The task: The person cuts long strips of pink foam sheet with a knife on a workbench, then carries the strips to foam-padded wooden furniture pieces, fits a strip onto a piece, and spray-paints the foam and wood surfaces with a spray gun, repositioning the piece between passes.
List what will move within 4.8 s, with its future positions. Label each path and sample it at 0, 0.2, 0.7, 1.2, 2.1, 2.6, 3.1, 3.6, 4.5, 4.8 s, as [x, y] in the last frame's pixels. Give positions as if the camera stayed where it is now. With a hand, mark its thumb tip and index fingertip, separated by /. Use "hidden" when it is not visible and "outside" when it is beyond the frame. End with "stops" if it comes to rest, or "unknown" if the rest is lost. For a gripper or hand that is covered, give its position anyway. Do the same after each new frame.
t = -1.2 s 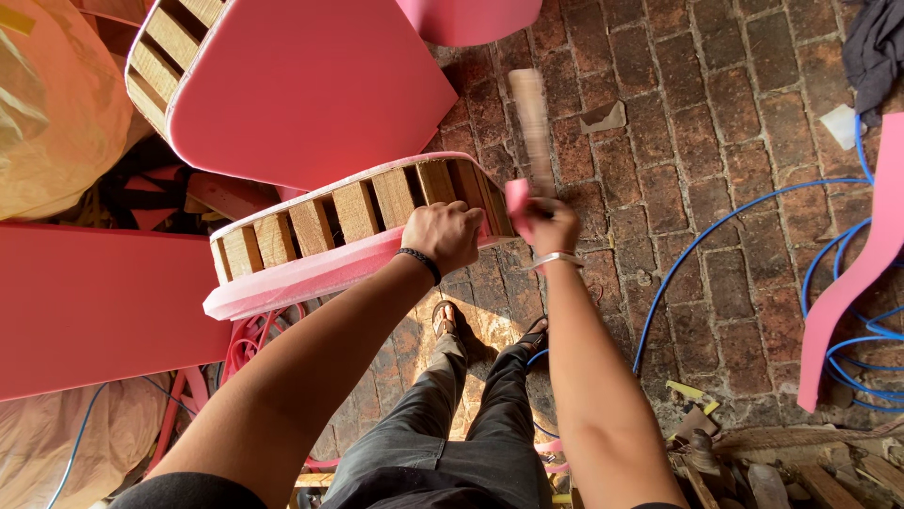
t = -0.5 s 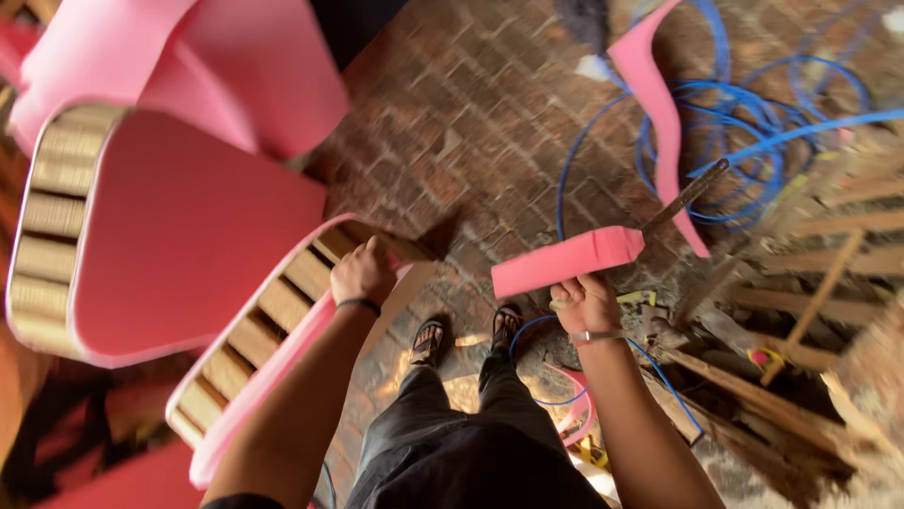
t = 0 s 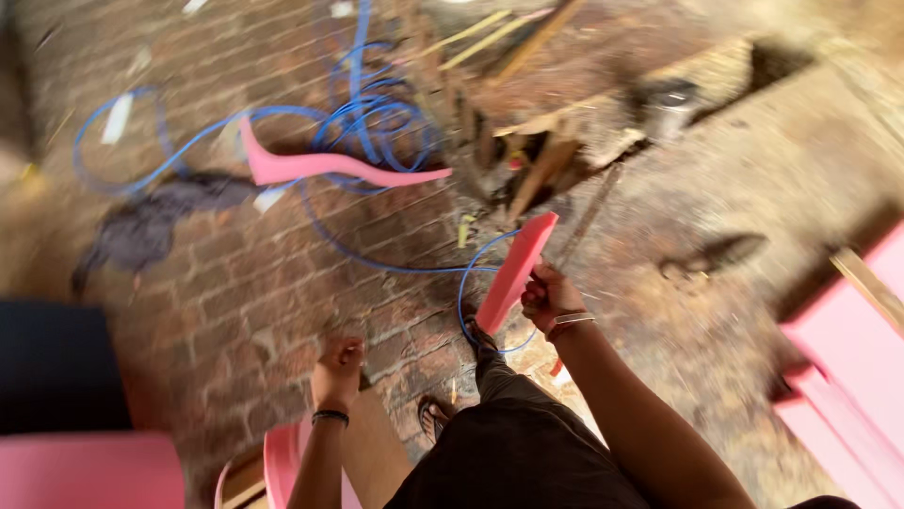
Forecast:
short pink foam strip: [516, 273] [633, 273] [668, 265] stops
long flat knife blade: [588, 222] [720, 261] [788, 195] [762, 219] stops
metal spray gun with cup: [670, 110] [670, 110] [670, 110] [661, 111] [344, 104] outside outside outside outside outside
left hand: [359, 347]/[359, 340] [427, 322]/[429, 318] [480, 309]/[482, 302] [481, 302]/[478, 299] [414, 214]/[404, 224] [135, 325]/[132, 322] [83, 453]/[46, 485] [283, 474]/[293, 485] [286, 423]/[295, 434] [278, 408]/[288, 418]
right hand: [539, 260]/[542, 260] [647, 261]/[648, 278] [707, 224]/[749, 222] [625, 134]/[671, 123] [352, 135]/[327, 96] [91, 365]/[24, 345] outside outside [89, 470]/outside [78, 454]/[70, 496]

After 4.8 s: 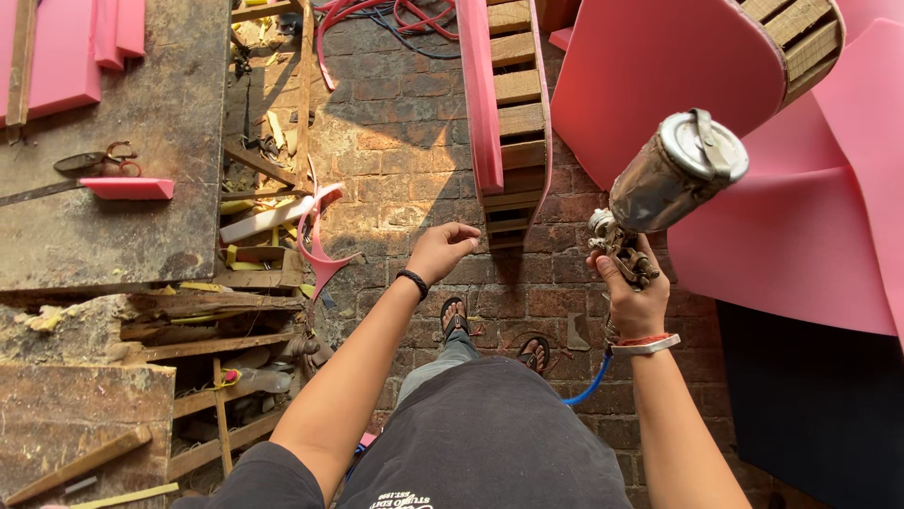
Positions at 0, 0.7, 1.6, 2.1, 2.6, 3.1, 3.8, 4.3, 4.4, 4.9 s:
metal spray gun with cup: [653, 195] [645, 204] [634, 94] [644, 46] [625, 6] [599, 17] [576, 20] [560, 40] [546, 44] [458, 30]
left hand: [475, 242]/[476, 235] [476, 259]/[477, 250] [413, 167]/[418, 164] [434, 151]/[441, 147] [428, 108]/[434, 107] [424, 65]/[433, 66] [430, 9]/[440, 14] outside outside outside
right hand: [600, 258]/[613, 229] [603, 267]/[617, 234] [575, 161]/[598, 131] [581, 118]/[592, 105] [566, 78]/[576, 66] [539, 71]/[544, 72] [509, 58]/[517, 61] [489, 58]/[501, 62] [476, 55]/[490, 61] [418, 15]/[435, 31]

